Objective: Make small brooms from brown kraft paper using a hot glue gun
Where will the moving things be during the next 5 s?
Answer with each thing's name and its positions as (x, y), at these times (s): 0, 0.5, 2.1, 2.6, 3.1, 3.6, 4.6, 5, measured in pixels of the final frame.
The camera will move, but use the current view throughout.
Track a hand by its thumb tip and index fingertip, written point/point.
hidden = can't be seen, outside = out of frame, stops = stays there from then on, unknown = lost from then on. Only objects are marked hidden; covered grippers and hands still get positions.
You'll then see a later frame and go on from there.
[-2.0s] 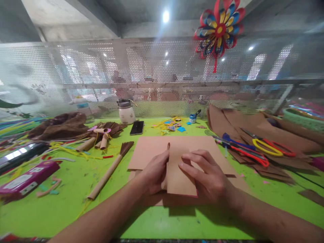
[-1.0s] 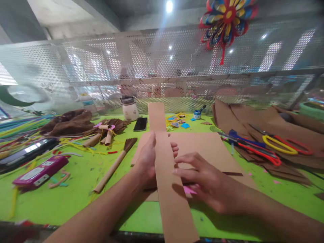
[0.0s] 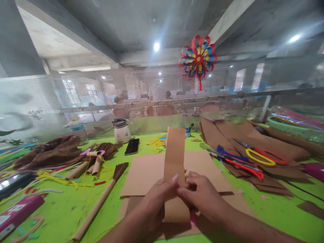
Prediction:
brown kraft paper strip: (176, 174) (176, 175) (181, 172) (168, 159) (169, 156) (175, 154) (171, 166) (164, 159)
left hand: (177, 176)/(189, 181) (176, 174)/(192, 184) (190, 194)/(183, 177) (179, 177)/(172, 167) (181, 178)/(175, 167) (186, 184)/(187, 190) unknown
right hand: (177, 189)/(189, 197) (182, 174)/(185, 184) unknown

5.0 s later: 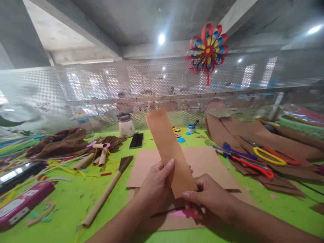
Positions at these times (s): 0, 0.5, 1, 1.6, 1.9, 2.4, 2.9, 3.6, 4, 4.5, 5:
brown kraft paper strip: (171, 153) (173, 161) (188, 182) (185, 191) (185, 201) (187, 203) (184, 198) (187, 201) (187, 206) (192, 198) (195, 200)
left hand: (175, 160)/(184, 165) (171, 157)/(182, 164) (188, 173)/(199, 178) (184, 171)/(189, 176) (184, 172)/(182, 176) (178, 166)/(180, 173) (186, 176)/(186, 174) (187, 169)/(188, 181) (188, 171)/(183, 184) (195, 181)/(196, 189) (198, 186)/(197, 195)
right hand: (181, 197)/(187, 210) (178, 204)/(188, 218) (194, 169)/(194, 173) (194, 174)/(187, 170) (198, 178)/(190, 176) (198, 176)/(188, 180) (198, 178)/(187, 167) (190, 175)/(197, 186) (191, 177)/(192, 186) (194, 171)/(198, 178) (193, 168)/(197, 178)

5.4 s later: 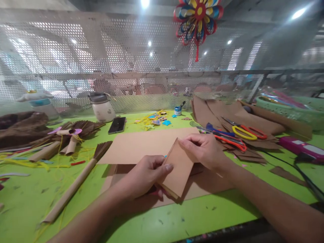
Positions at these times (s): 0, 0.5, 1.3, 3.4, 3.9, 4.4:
brown kraft paper strip: (177, 169) (174, 160) (167, 157) (163, 139) (162, 137) (164, 141)
left hand: (176, 166)/(175, 176) (171, 160)/(170, 169) unknown
right hand: (181, 141)/(183, 150) (186, 136)/(198, 151) (181, 145)/(173, 136) unknown

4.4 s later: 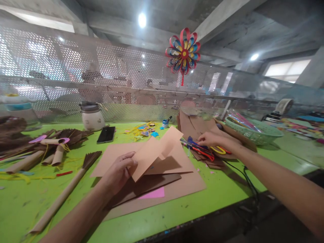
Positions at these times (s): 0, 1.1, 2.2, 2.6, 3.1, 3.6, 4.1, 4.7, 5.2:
brown kraft paper strip: (153, 153) (144, 154) (150, 161) (151, 167) (148, 169) (148, 171) stops
red and black utility knife: (199, 150) (200, 162) (172, 178) (171, 180) (170, 187) (169, 190) (174, 197) (171, 198) (165, 200)
left hand: (138, 165)/(139, 160) (141, 162)/(138, 162) (145, 174)/(139, 180) (141, 183)/(136, 185) (149, 181)/(152, 173) (146, 183)/(156, 177) (148, 183)/(157, 177) stops
right hand: (199, 144)/(201, 145) (198, 164)/(195, 158) (175, 183)/(169, 180) (172, 184)/(168, 182) (173, 193)/(165, 187) (173, 194)/(167, 189) (181, 201)/(173, 197) (177, 202)/(168, 198) (170, 202)/(161, 198)

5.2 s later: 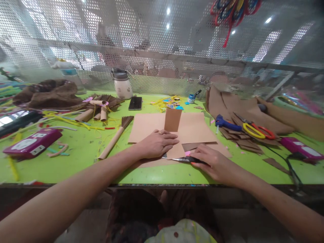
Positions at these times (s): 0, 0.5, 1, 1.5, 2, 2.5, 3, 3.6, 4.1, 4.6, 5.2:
brown kraft paper strip: (173, 136) (173, 137) (171, 137) (170, 136) (171, 145) (167, 147) (169, 142) (166, 143) (170, 144) (169, 146) (170, 149)
red and black utility knife: (191, 160) (199, 152) (188, 134) (185, 137) (184, 137) (189, 138) (184, 140) (183, 137) (189, 135) (191, 133) (193, 135)
left hand: (174, 146)/(180, 143) (173, 146)/(180, 144) (170, 147)/(175, 144) (163, 136)/(161, 117) (168, 131)/(172, 127) (164, 139)/(174, 137) (185, 156)/(174, 145) (167, 140)/(160, 129) (176, 138)/(175, 133) (175, 139)/(174, 133) (179, 143)/(177, 137)
right hand: (194, 163)/(186, 158) (204, 159)/(195, 154) (191, 137)/(189, 137) (191, 140)/(187, 139) (187, 141)/(190, 140) (194, 139)/(190, 138) (190, 142)/(186, 142) (189, 142)/(183, 134) (192, 137)/(185, 130) (195, 137)/(189, 128) (196, 138)/(191, 130)

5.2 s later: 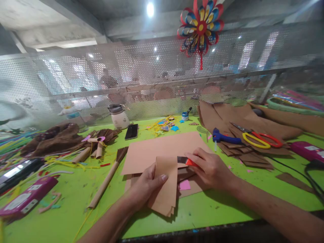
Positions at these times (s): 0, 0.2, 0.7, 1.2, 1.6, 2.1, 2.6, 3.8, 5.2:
brown kraft paper strip: (165, 185) (166, 186) (164, 185) (164, 190) (164, 189) (163, 187) (159, 178) (168, 185) (155, 166)
red and black utility knife: (189, 162) (191, 161) (191, 162) (204, 144) (196, 157) (197, 157) (198, 157) (193, 162) (212, 140)
left hand: (171, 177)/(172, 167) (172, 178)/(173, 166) (171, 177)/(173, 166) (171, 182)/(173, 175) (172, 180)/(172, 170) (169, 179)/(171, 170) (165, 170)/(164, 163) (175, 176)/(173, 169) (161, 161)/(160, 151)
right hand: (193, 165)/(185, 156) (195, 165)/(187, 156) (194, 166)/(187, 156) (204, 151)/(198, 143) (201, 160)/(193, 153) (204, 158)/(195, 153) (205, 158)/(195, 152) (198, 163)/(189, 155) (214, 143)/(213, 139)

